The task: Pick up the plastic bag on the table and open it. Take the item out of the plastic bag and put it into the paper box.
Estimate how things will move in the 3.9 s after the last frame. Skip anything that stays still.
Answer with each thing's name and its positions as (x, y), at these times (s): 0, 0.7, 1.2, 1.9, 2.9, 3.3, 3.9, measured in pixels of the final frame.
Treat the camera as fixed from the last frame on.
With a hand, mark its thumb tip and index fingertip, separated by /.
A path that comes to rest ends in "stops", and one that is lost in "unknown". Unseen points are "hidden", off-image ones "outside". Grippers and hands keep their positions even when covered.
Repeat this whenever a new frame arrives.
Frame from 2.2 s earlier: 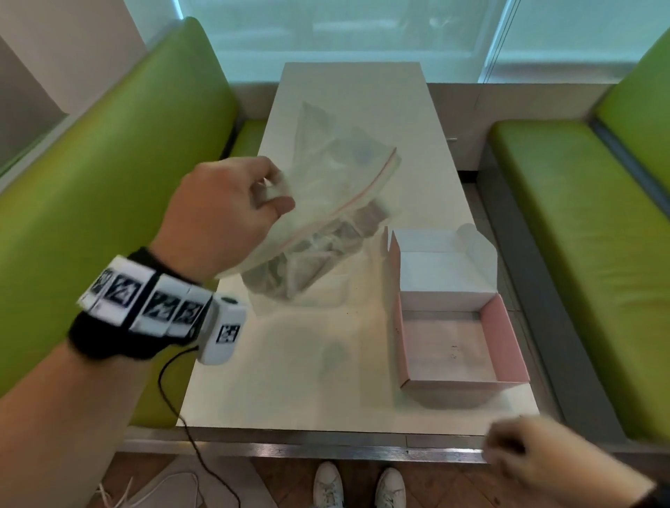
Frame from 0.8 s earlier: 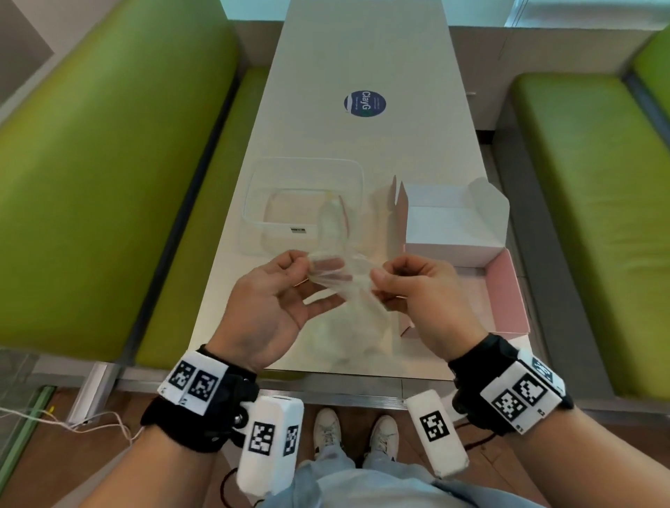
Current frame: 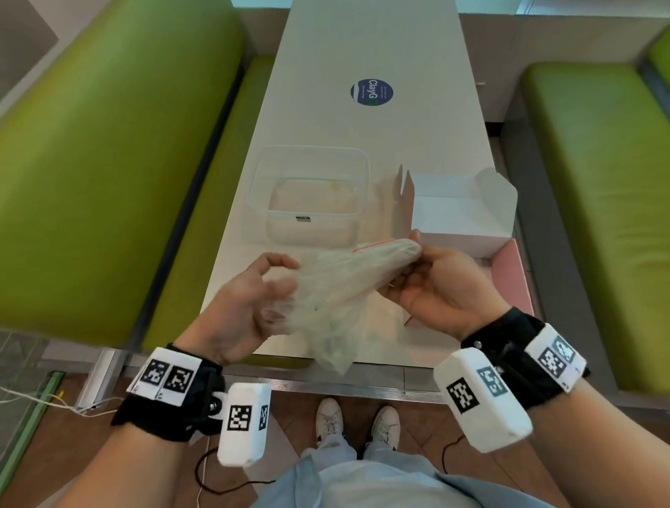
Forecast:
clear plastic zip bag: (335, 299) (346, 290) (335, 305) (342, 294) (315, 276) (336, 286) (338, 284)
left hand: (298, 276)/(297, 267) (319, 291)/(306, 286) (294, 273)/(319, 273) (323, 273)/(285, 261) (259, 242)/(287, 242) (290, 271)/(287, 277) (281, 290)/(286, 275)
right hand: (403, 244)/(384, 234) (402, 252)/(380, 242) (391, 261)/(383, 270) (367, 260)/(364, 276) (356, 289)/(376, 311) (373, 256)/(364, 254) (391, 228)/(364, 250)

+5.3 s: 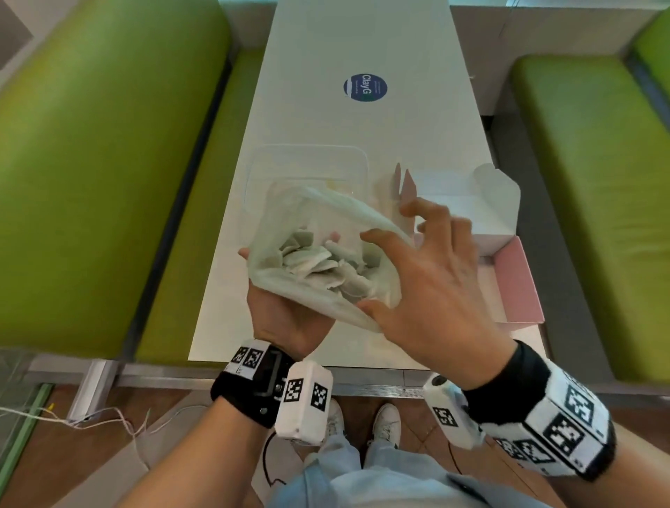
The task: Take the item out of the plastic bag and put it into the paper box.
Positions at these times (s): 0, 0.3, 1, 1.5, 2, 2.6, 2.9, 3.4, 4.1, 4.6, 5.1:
clear plastic zip bag: (322, 257) (330, 276) (338, 276) (360, 262) (330, 259) (353, 264) (363, 254) (364, 269) (375, 257) (364, 257) (397, 251)
handful of tea bags: hidden hidden (342, 283) (471, 163) (583, 159) (515, 263) (515, 263) (515, 263) (515, 263) hidden hidden
handful of tea bags: hidden hidden hidden (359, 266) (335, 268) (355, 269) (357, 272) (359, 280) (579, 130) (457, 273) (478, 270)
single tea bag: hidden hidden hidden hidden hidden hidden hidden hidden (419, 252) (385, 295) (376, 305)
left hand: (271, 249)/(317, 239) (274, 248)/(330, 239) (304, 272)/(327, 271) (310, 244)/(357, 241) (294, 260)/(335, 251) (299, 252)/(354, 248) (328, 242)/(359, 244) (317, 258)/(369, 253) (331, 249)/(369, 241) (325, 248)/(356, 244) (364, 238)/(398, 235)
right hand: (358, 305)/(369, 237) (344, 326)/(331, 270) (339, 294)/(316, 277) (443, 185)/(432, 151) (542, 175)/(529, 150) (445, 246)/(445, 217) (361, 292)/(354, 243) (348, 301)/(333, 282) (563, 125)/(562, 80) (470, 270)/(465, 242) (436, 286)/(423, 283)

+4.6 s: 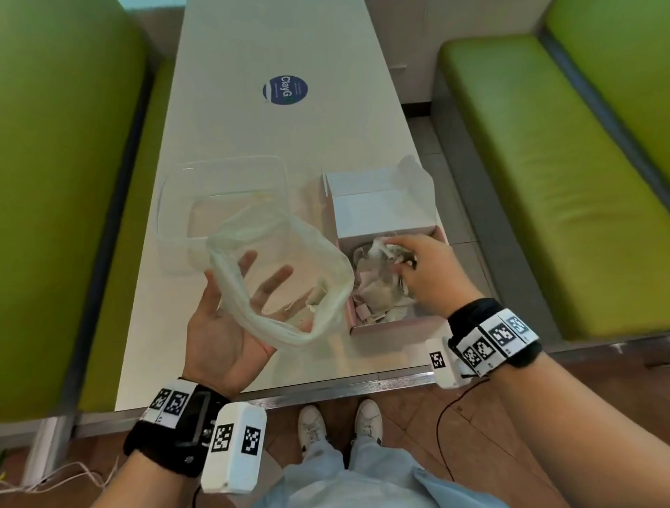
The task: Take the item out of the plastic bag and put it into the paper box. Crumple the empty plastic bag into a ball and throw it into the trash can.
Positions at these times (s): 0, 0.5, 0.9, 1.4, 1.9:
clear plastic zip bag: (278, 274) (288, 271) (301, 290) (298, 305) (270, 277)
handful of tea bags: (379, 274) (387, 273) (397, 270) stops
single tea bag: (306, 310) (290, 325) (275, 340) (333, 301) (379, 271)
left hand: (233, 273)/(269, 261) (247, 264)/(296, 251) (260, 276)/(304, 294) (260, 275)/(294, 274) (224, 269)/(246, 249)
right hand: (393, 268)/(385, 240) (331, 302)/(316, 302) (319, 295)/(301, 298) (333, 363)/(324, 375) (382, 277)/(376, 256)

